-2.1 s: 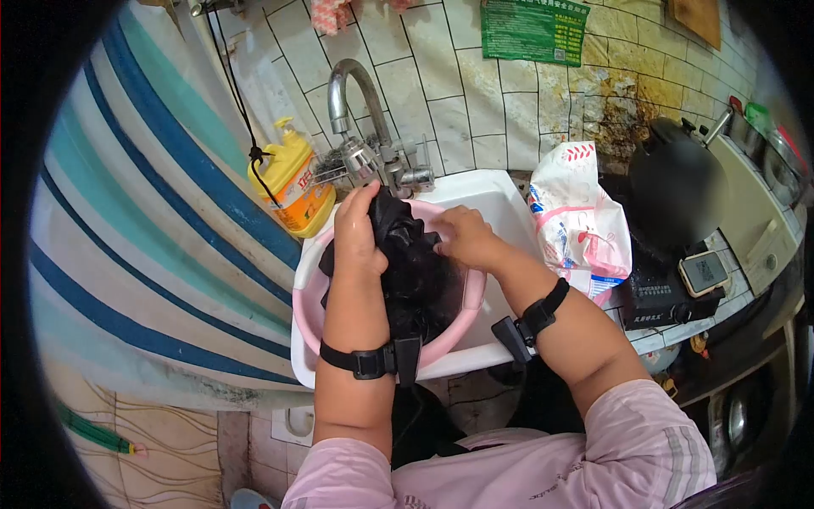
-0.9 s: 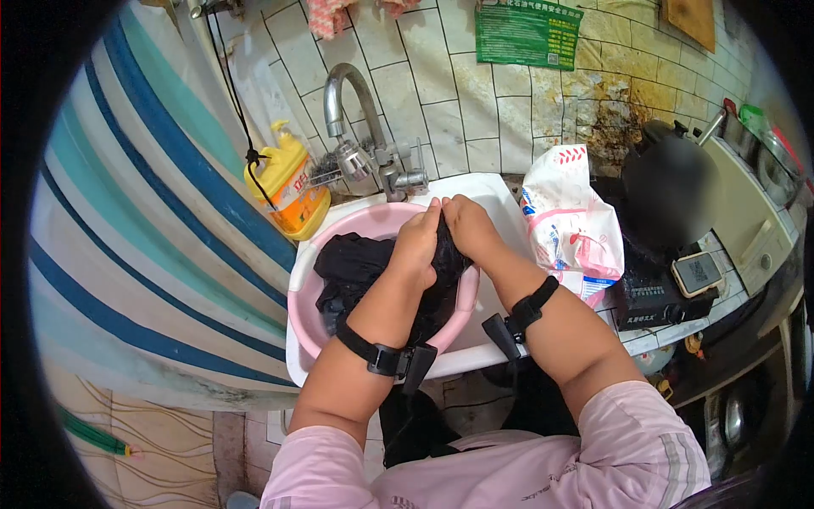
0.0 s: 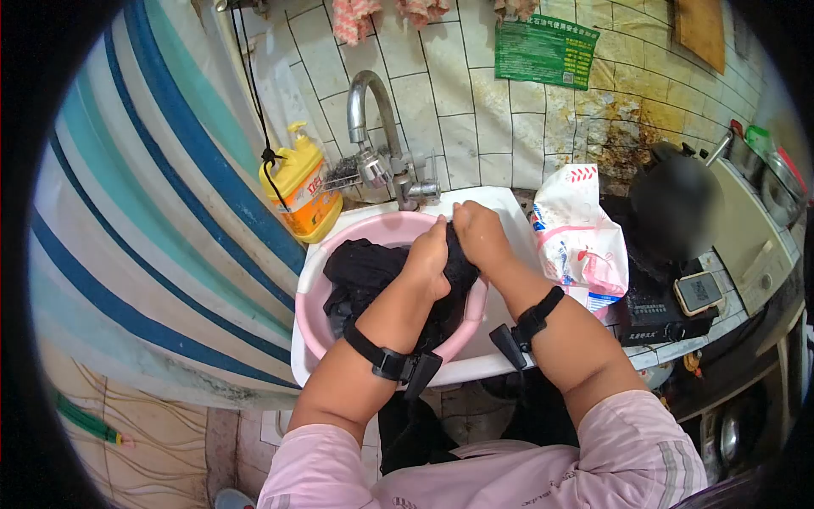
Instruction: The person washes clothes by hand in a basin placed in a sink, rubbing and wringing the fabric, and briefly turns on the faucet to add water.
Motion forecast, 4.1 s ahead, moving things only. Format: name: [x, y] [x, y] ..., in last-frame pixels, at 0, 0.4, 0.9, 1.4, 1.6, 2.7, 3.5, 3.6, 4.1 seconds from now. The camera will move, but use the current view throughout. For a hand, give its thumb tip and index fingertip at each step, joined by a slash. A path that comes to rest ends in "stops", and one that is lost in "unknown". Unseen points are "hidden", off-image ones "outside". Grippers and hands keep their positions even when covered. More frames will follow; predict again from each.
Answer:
black garment: [387, 274] [381, 272] [391, 274] [396, 271] [393, 271] [390, 273] [433, 270] [429, 269] [427, 271]
left hand: [445, 212]/[463, 226] [430, 210]/[448, 218] [448, 208]/[461, 217] [459, 219]/[474, 224] [447, 212]/[465, 218] [448, 210]/[462, 217] [416, 196]/[418, 204] [398, 197]/[402, 204] [412, 210]/[402, 205]
right hand: [456, 205]/[462, 217] [423, 248]/[432, 249] [463, 203]/[463, 218] [465, 201]/[472, 210] [462, 213]/[470, 220] [463, 209]/[469, 219] [450, 220]/[455, 223] stops

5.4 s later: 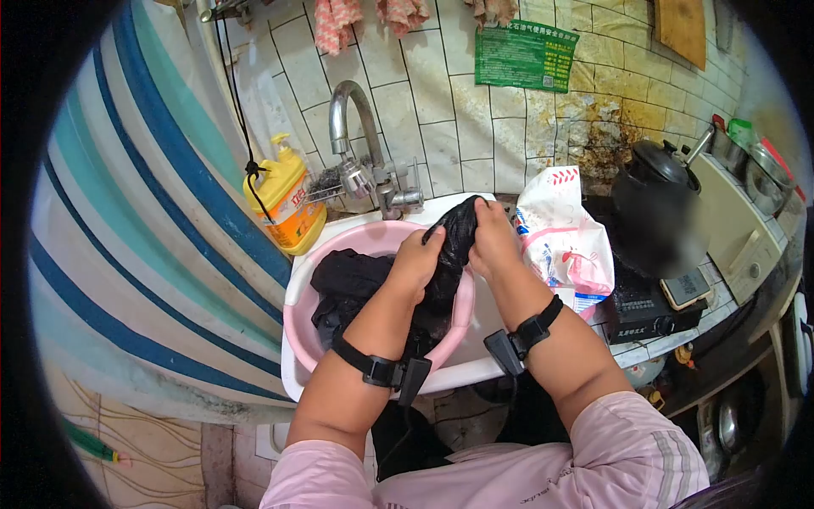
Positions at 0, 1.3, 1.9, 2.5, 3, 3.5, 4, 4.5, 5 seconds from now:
black garment: [382, 280] [373, 283] [375, 282] [374, 281] [375, 281] [373, 282] [403, 298] [405, 298] [421, 285]
left hand: [440, 223]/[448, 234] [418, 219]/[438, 226] [425, 218]/[442, 231] [428, 217]/[438, 226] [428, 224]/[443, 230] [440, 230]/[455, 242] [393, 220]/[393, 225] [394, 220]/[390, 217] [418, 215]/[429, 231]
right hand: [479, 196]/[473, 197] [430, 225]/[442, 237] [436, 221]/[445, 238] [440, 224]/[447, 234] [440, 217]/[446, 237] [447, 213]/[454, 233] [417, 291]/[401, 265] [442, 336]/[436, 331] [449, 217]/[443, 217]

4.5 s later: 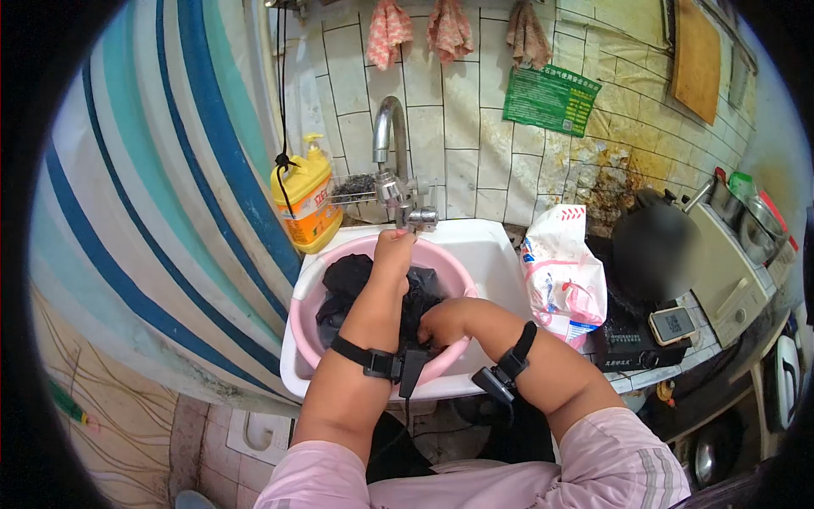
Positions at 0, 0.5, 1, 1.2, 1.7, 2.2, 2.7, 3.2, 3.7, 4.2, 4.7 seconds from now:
black garment: [412, 308] [431, 297] [384, 289] stops
left hand: [413, 233]/[408, 230] [438, 231]/[444, 248] [428, 235]/[440, 239] [436, 241]/[451, 245] [428, 242]/[445, 248] [431, 245]/[442, 256] [433, 242]/[446, 248] [433, 242]/[445, 250] [437, 241]/[448, 248] [442, 237]/[456, 245] [440, 237]/[449, 247]
right hand: [442, 348]/[436, 343] [465, 238]/[459, 237] [445, 244]/[447, 244] [442, 240]/[452, 247] [435, 254]/[446, 258] [437, 252]/[445, 260] [439, 248]/[449, 259] [444, 246]/[453, 257] [447, 246]/[452, 255] [450, 241]/[455, 255] [454, 236]/[461, 251]

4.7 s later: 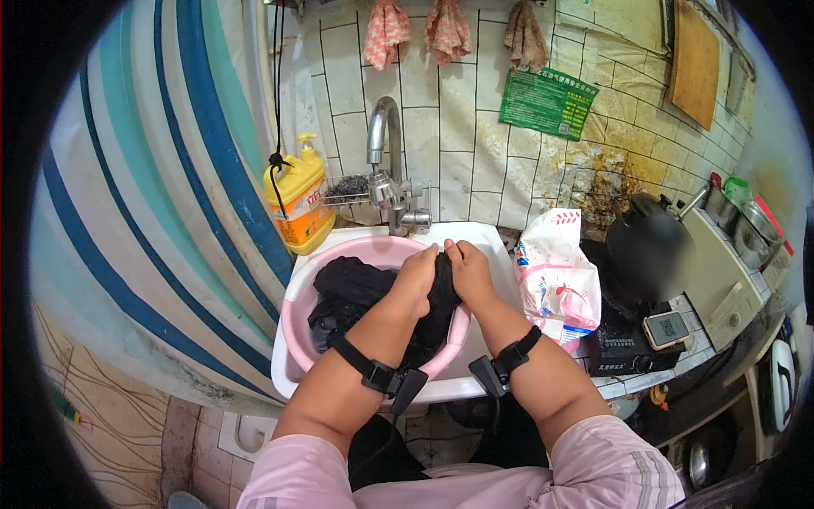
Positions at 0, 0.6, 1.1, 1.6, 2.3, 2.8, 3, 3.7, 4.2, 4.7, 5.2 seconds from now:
black garment: [374, 291] [405, 308] [415, 306] [441, 294] [377, 291] [376, 292] [374, 291] [372, 292] [373, 290] [417, 300] [400, 301]
left hand: [434, 240]/[443, 250] [397, 230]/[400, 229] [411, 237]/[412, 237] [443, 237]/[448, 240] [436, 239]/[445, 246] [441, 239]/[451, 250] [424, 240]/[439, 246] [434, 244]/[450, 251] [429, 243]/[446, 251] [420, 238]/[426, 246] [395, 230]/[395, 228]
right hand: [448, 238]/[455, 255] [426, 348]/[430, 338] [427, 275]/[432, 283] [474, 224]/[468, 228] [443, 246]/[448, 256] [447, 246]/[450, 255] [435, 252]/[441, 260] [432, 252]/[439, 264] [428, 257]/[433, 265] [443, 243]/[453, 250] [427, 344]/[426, 334]

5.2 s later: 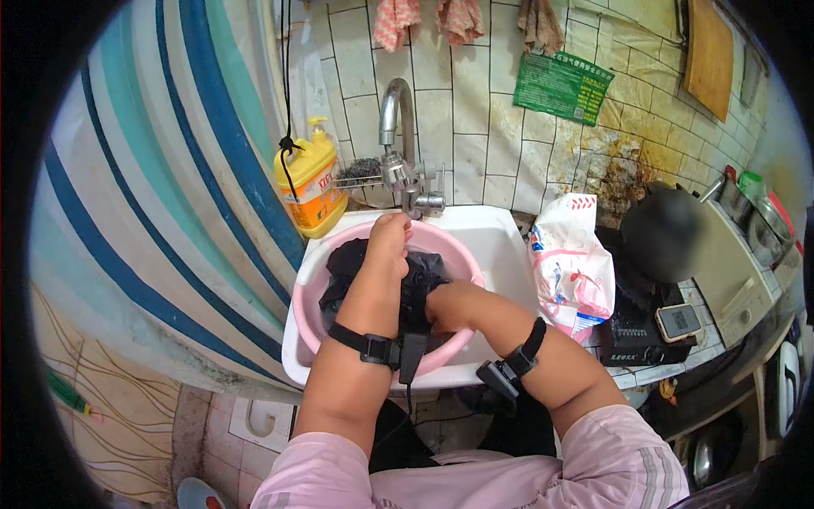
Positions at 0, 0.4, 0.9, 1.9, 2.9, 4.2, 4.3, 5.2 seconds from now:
black garment: [412, 285] [411, 288] [447, 279] [394, 274] [441, 254] [416, 273] stops
left hand: [408, 213]/[408, 211] [410, 212]/[410, 210] [463, 230]/[468, 244] [462, 230]/[461, 241] [444, 236]/[432, 220] [383, 189]/[396, 191] [407, 195]/[417, 205] [406, 201]/[414, 204]
right hand: [439, 328]/[438, 318] [425, 315]/[426, 314] [500, 203]/[495, 201] [469, 219]/[473, 234] [489, 222]/[495, 199] [443, 247]/[442, 248] [444, 240]/[444, 220] [474, 235]/[481, 225]

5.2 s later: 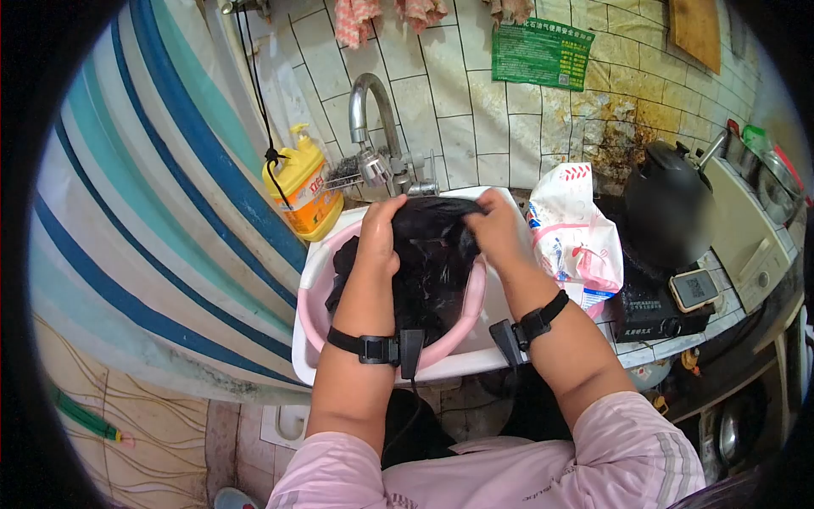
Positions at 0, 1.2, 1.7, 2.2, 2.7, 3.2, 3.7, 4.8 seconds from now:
black garment: [417, 265] [427, 265] [383, 269] [385, 270] [386, 270] [385, 271] [387, 270] [423, 285]
left hand: [392, 194]/[401, 196] [444, 202]/[455, 222] [424, 198]/[438, 205] [444, 213]/[456, 218] [454, 215]/[462, 221] [452, 214]/[460, 222] [440, 216]/[456, 221] [422, 201]/[432, 209]
right hand: [467, 218]/[473, 207] [476, 187]/[466, 185] [434, 221]/[439, 209] [457, 203]/[465, 213] [458, 205]/[466, 219] [454, 202]/[465, 216] [449, 196]/[460, 211] [423, 239]/[430, 224]

